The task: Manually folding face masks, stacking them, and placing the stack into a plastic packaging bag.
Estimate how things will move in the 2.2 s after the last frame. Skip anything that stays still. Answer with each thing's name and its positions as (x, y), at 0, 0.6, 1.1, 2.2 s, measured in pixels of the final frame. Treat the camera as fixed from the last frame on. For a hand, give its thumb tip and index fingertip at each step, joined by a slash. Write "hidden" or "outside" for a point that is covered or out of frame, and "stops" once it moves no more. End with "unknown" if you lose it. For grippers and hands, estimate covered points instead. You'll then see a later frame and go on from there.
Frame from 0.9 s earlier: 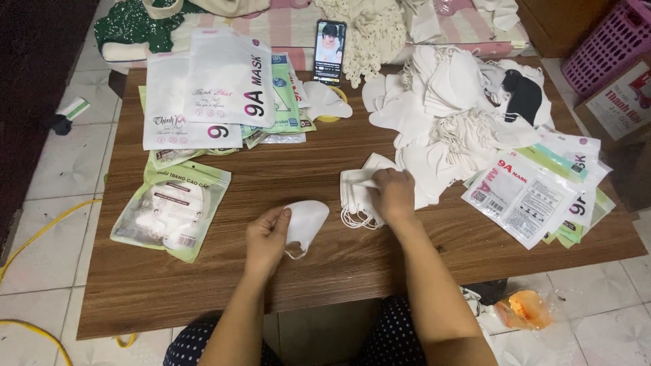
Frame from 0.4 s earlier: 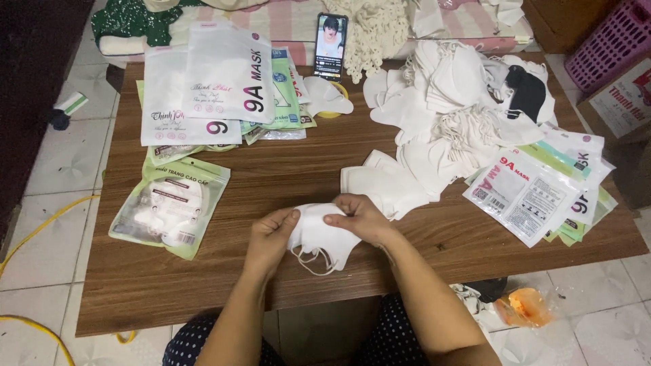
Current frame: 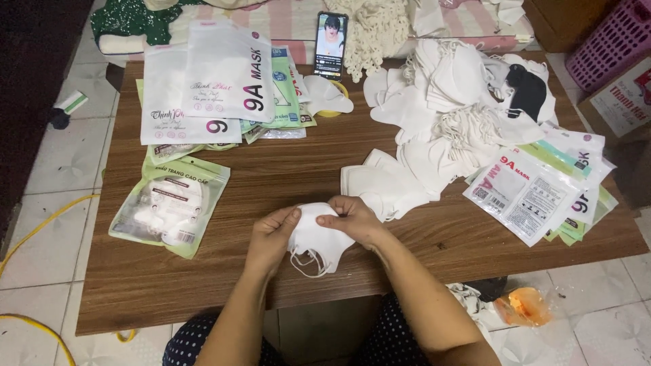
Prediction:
white face mask: (366, 188) (366, 188) (363, 190) (323, 231)
right hand: (317, 219)/(327, 217) (313, 219)/(325, 218) (373, 193)/(379, 175) (321, 216)/(327, 212)

